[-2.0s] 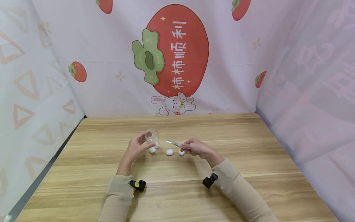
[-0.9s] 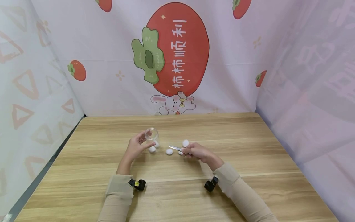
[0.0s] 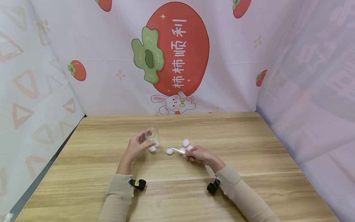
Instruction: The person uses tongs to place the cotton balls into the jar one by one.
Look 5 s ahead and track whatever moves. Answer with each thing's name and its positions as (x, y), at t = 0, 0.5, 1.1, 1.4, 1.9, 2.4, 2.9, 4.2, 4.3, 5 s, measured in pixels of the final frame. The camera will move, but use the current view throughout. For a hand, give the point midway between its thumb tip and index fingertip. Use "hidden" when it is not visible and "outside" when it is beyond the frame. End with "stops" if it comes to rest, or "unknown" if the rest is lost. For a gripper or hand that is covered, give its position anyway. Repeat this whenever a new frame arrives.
metal tongs: (181, 152) (180, 153) (180, 154) (179, 154) (179, 155) (179, 155) (178, 152) (178, 144) stops
white cotton ball: (169, 151) (169, 151) (169, 151) (169, 151) (168, 151) (168, 150) (167, 148) (168, 140) (167, 139) (167, 136)
right hand: (186, 158) (186, 159) (184, 160) (183, 159) (183, 160) (184, 160) (183, 157) (185, 151) stops

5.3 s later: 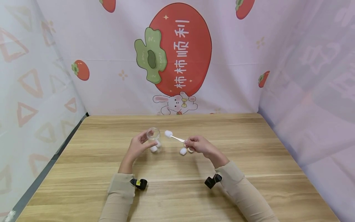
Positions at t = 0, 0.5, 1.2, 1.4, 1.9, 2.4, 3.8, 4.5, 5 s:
metal tongs: (180, 139) (178, 137) (176, 136) (175, 136) (173, 136) (172, 137) (171, 138) (173, 137) (176, 136)
white cotton ball: (168, 134) (166, 131) (163, 130) (163, 130) (160, 130) (159, 131) hidden (160, 143) hidden
right hand: (186, 146) (184, 144) (182, 143) (181, 143) (179, 143) (177, 143) (176, 144) (178, 143) (181, 143)

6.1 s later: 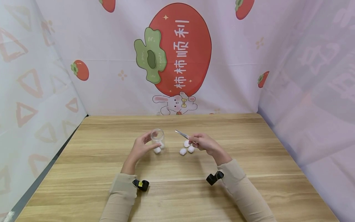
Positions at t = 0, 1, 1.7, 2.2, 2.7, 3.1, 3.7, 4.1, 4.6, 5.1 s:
metal tongs: (185, 136) (193, 137) (199, 140) (199, 143) (198, 145) stops
right hand: (189, 143) (197, 144) (202, 146) (203, 149) stops

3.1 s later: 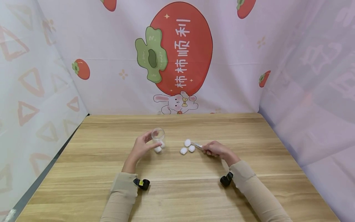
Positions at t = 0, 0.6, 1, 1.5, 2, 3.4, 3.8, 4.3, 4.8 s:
metal tongs: (199, 146) (197, 147) (197, 147) (197, 146) (198, 146) (197, 139) (196, 138) (195, 136) (193, 134)
white cotton ball: (187, 142) (187, 142) (187, 142) (187, 142) (188, 141) (186, 134) (184, 133) (183, 131) (181, 128)
right hand: (204, 151) (202, 151) (202, 151) (202, 150) (202, 149) (202, 145) (201, 143) (200, 142) (198, 140)

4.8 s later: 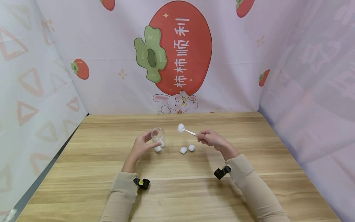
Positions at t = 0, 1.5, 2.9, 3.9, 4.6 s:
metal tongs: (192, 134) (185, 131) (177, 131) (173, 134) (172, 135)
white cotton ball: (181, 128) (173, 125) (165, 127) (160, 129) (159, 131)
right hand: (198, 139) (190, 137) (183, 137) (179, 139) (178, 140)

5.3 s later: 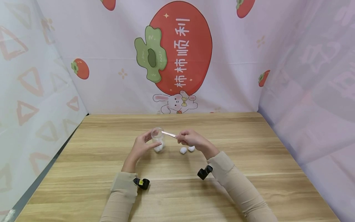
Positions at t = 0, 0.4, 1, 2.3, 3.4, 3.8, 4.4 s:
metal tongs: (171, 135) (174, 135) (180, 136) (187, 143) (192, 148) (193, 150) (195, 153)
right hand: (177, 141) (180, 140) (186, 143) (192, 149) (198, 154) (199, 156) (201, 159)

